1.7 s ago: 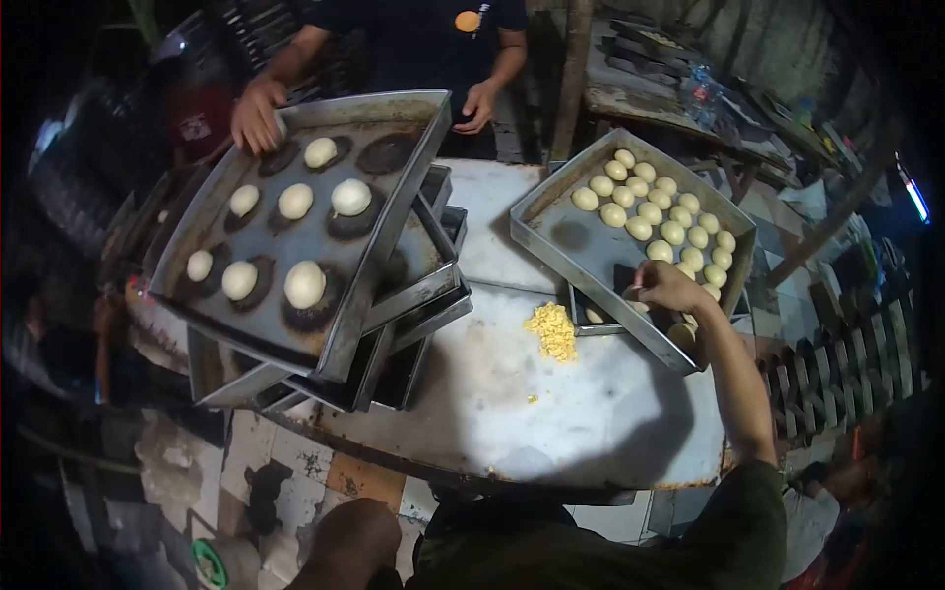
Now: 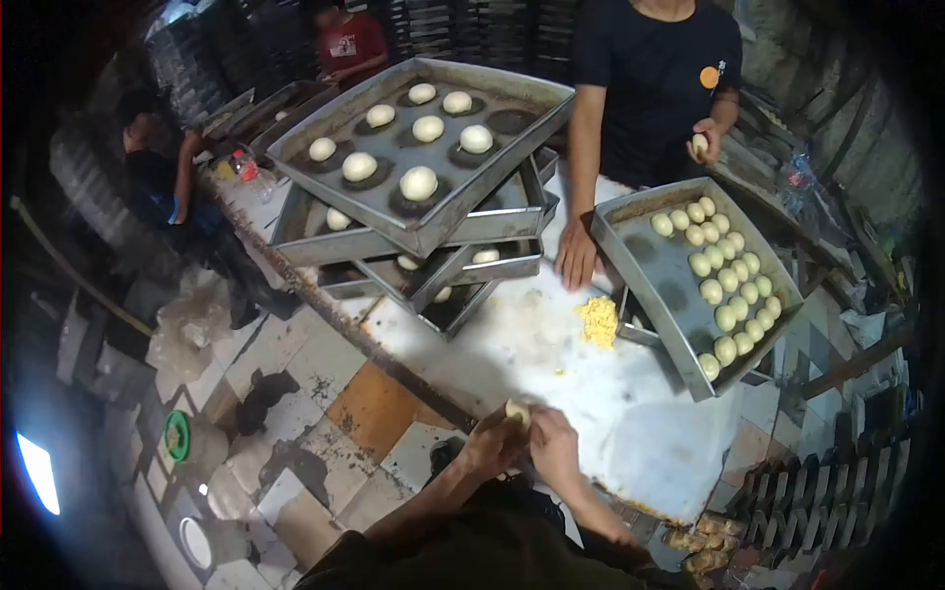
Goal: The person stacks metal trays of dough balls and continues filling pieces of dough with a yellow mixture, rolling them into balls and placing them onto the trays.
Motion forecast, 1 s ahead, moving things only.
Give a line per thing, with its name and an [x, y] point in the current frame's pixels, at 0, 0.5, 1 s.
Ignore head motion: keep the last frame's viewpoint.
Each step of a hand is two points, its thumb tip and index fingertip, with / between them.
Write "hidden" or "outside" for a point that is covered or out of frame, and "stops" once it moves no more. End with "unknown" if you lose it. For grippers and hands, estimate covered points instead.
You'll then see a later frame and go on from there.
pale dough piece: [517, 413] [390, 364] [430, 377]
left hand: [519, 429]/[524, 412] [395, 358]/[397, 344] [431, 373]/[446, 359]
right hand: [535, 419]/[535, 412] [472, 317]/[480, 317] [493, 280]/[503, 276]

